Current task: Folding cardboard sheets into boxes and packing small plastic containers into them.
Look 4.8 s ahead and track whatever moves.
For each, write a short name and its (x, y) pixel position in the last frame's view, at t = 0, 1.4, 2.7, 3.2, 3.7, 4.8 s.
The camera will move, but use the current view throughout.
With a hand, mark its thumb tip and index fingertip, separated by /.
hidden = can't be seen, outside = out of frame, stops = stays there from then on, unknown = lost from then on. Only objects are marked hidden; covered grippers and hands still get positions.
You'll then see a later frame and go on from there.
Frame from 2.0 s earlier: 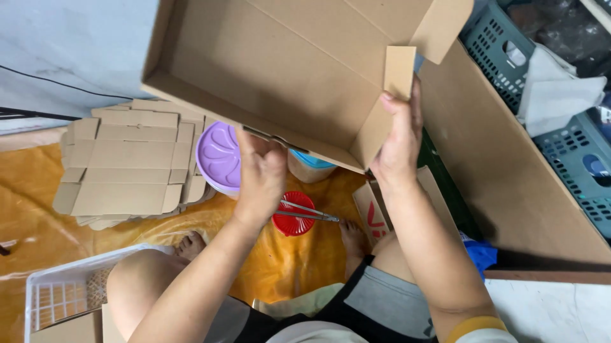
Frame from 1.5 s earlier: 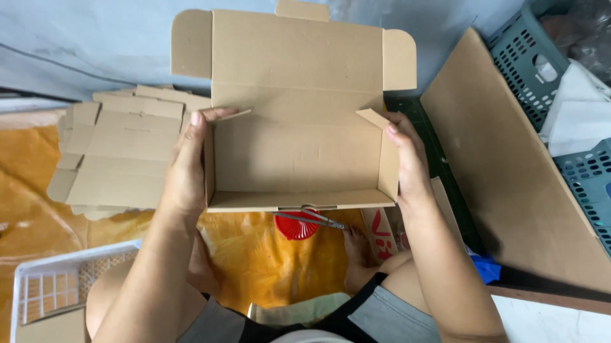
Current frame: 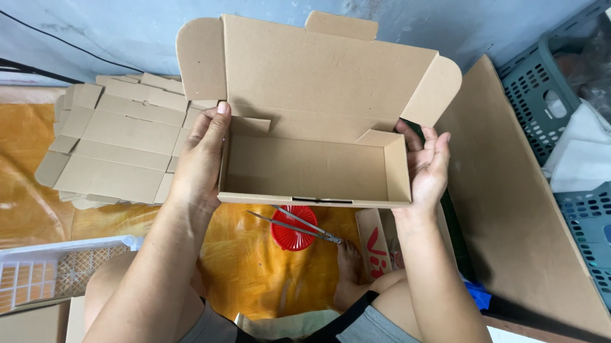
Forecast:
brown cardboard mailer box: (317, 131) (442, 166) (506, 266) (517, 274) (516, 272) (549, 230)
dark feather duster: outside outside outside outside (556, 339) outside
left hand: (221, 104)/(229, 115) (391, 142)/(389, 114) (503, 262)/(506, 230) (509, 272)/(517, 239) (511, 269)/(518, 237) (490, 183)/(494, 159)
right hand: (450, 136)/(421, 122) (555, 223)/(536, 222) outside outside outside outside/(464, 341)

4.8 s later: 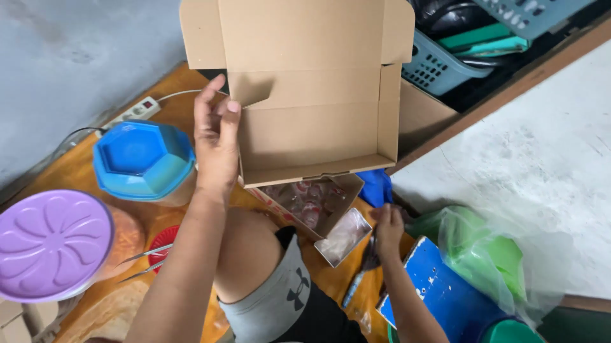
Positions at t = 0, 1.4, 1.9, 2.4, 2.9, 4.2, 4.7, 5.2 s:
brown cardboard mailer box: (310, 103) outside outside outside outside outside outside outside
left hand: (226, 108)/(214, 82) outside outside outside outside outside outside outside
right hand: (389, 207)/(380, 214) (91, 129)/(91, 144) (104, 116)/(113, 131) (94, 119)/(105, 134) (101, 113)/(98, 127) (96, 123)/(88, 115) (97, 124)/(87, 122) (99, 124)/(88, 124)

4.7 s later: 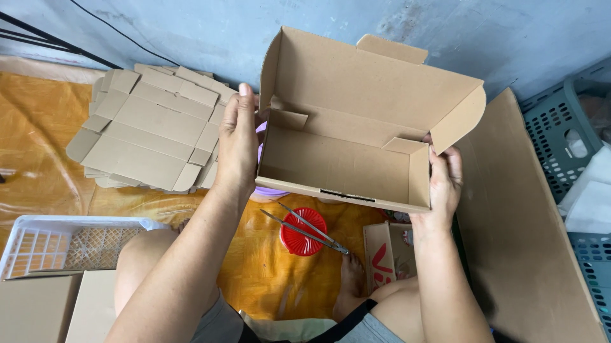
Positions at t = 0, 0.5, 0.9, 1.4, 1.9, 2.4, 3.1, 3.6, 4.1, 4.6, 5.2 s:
brown cardboard mailer box: (351, 135) (353, 137) (351, 142) (351, 159) (345, 164) (344, 164) (334, 165) (338, 165) (341, 165) (339, 161) (303, 158)
left hand: (244, 89)/(268, 107) (264, 97)/(266, 87) (264, 108)/(268, 90) (261, 113)/(272, 110) (265, 108)/(277, 108) (267, 112)/(276, 113) (266, 117)/(273, 111) (268, 121)/(271, 114) (265, 121)/(270, 116) (267, 117)/(287, 112) (241, 130)/(253, 123)
right hand: (436, 150)/(436, 145) (440, 153)/(439, 149) (436, 155)/(439, 145) (437, 151)/(443, 139) (444, 153)/(430, 148) (432, 157)/(423, 147) (424, 158)/(420, 146) (423, 158)/(420, 144) (421, 153)/(421, 142) (422, 152)/(418, 144) (377, 147)/(374, 140)

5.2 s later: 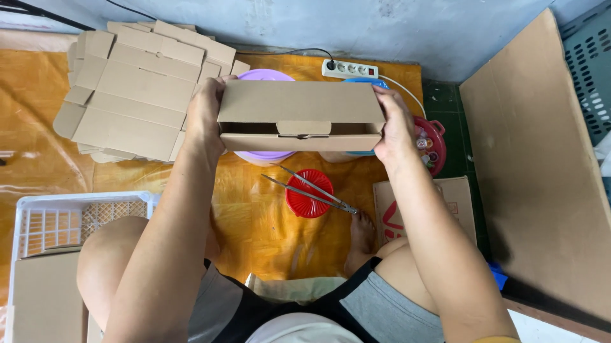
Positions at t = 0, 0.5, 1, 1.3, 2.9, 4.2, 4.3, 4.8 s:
brown cardboard mailer box: (301, 114) (304, 116) (370, 96) (378, 102) (364, 116) stops
left hand: (221, 86)/(234, 77) (235, 89)/(244, 84) (303, 72)/(317, 72) (322, 75)/(330, 71) (224, 249)/(229, 235) (254, 236)/(259, 219) (252, 236)/(258, 218) (299, 195)/(291, 172)
right hand: (379, 93)/(376, 86) (390, 94)/(376, 91) (457, 74)/(424, 77) (454, 84)/(426, 90) (402, 165)/(411, 158) (437, 151)/(430, 146) (439, 148)/(433, 148) (405, 162)/(412, 158)

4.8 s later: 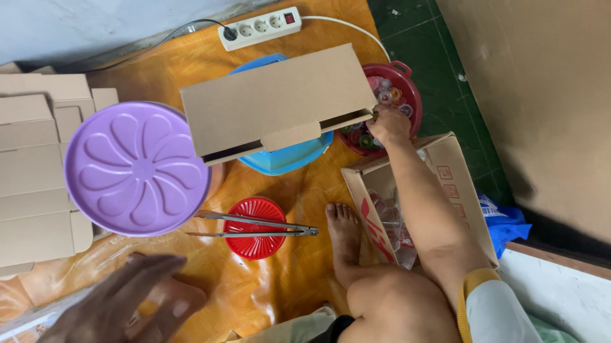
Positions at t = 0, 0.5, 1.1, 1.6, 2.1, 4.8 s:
green jelly cup: hidden hidden (427, 60) (329, 88) stops
white jelly cup: hidden hidden hidden hidden (358, 99) (353, 72)
left hand: (187, 306)/(172, 270) (233, 168)/(222, 85) (226, 135)/(223, 92) (229, 135)/(225, 92) (231, 135)/(225, 92) (146, 255)/(111, 211)
right hand: (370, 122)/(378, 111) (365, 124)/(377, 119) (432, 71)/(439, 55) (363, 109)/(369, 105) (381, 121)/(369, 96) (421, 192)/(423, 189)

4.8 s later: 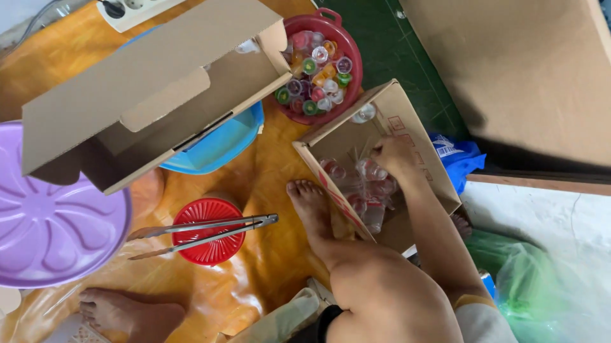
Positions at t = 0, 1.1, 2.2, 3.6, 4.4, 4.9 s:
thin wrapped drinking straw: hidden (362, 120) (227, 100) hidden hidden hidden
sealed clear plastic water cup: hidden hidden hidden (364, 145) hidden outside
left hand: (86, 296)/(21, 263) (116, 295)/(98, 298) (168, 303)/(93, 296) unknown
right hand: (372, 154)/(374, 150) (358, 136)/(369, 119) (404, 115)/(400, 103) (379, 149)/(375, 141) outside outside

